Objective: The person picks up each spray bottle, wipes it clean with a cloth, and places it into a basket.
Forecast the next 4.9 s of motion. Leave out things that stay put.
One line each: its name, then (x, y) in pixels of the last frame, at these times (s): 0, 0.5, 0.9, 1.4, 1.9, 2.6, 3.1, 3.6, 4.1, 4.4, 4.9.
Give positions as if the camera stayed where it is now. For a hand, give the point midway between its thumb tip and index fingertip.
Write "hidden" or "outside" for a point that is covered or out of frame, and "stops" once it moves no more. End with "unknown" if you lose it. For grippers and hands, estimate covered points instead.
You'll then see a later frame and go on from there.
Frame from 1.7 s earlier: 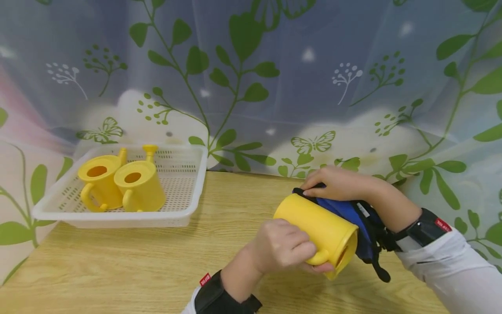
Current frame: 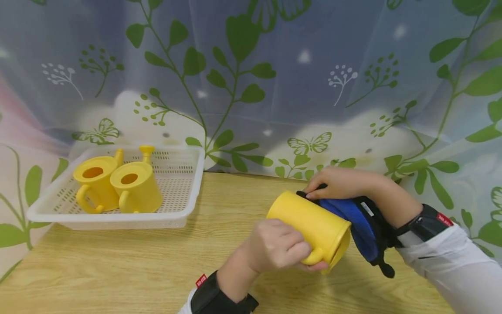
yellow plastic watering can: (310, 227) (313, 230) (306, 224) (304, 222) (298, 217) (307, 225) (305, 226) (275, 203) (215, 164) (196, 166) (167, 160)
blue and black cloth: (361, 223) (352, 220) (369, 229) (373, 230) (386, 231) (374, 235) (386, 242) (391, 247) (379, 242) (373, 236) (366, 230)
left hand: (307, 252) (308, 256) (301, 248) (297, 246) (292, 240) (300, 248) (299, 247) (272, 217) (199, 175) (176, 169) (159, 167)
right hand: (302, 197) (296, 192) (311, 204) (317, 207) (334, 209) (314, 208) (329, 217) (337, 221) (331, 208) (332, 202) (330, 193)

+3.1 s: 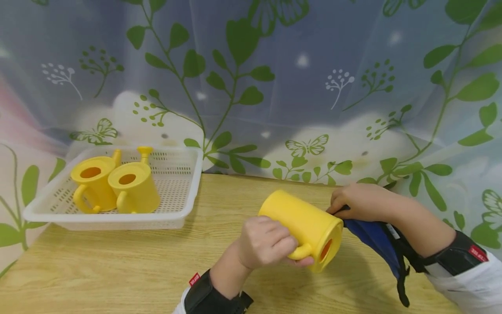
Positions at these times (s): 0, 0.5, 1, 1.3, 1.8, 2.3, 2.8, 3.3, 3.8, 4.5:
yellow plastic watering can: (302, 226) (273, 203) (214, 165) (195, 166) (166, 161) (167, 169) (169, 180) (169, 185) stops
blue and black cloth: (381, 242) (386, 247) (375, 242) (369, 237) (362, 231) (369, 231) (379, 227) (384, 232) (381, 235) (375, 240)
left hand: (296, 246) (270, 217) (198, 175) (176, 170) (158, 167) (159, 169) (169, 184) (173, 196) (171, 201) (169, 201)
right hand: (326, 217) (334, 222) (328, 209) (329, 203) (327, 194) (338, 192) (346, 188) (352, 193) (350, 197) (349, 204)

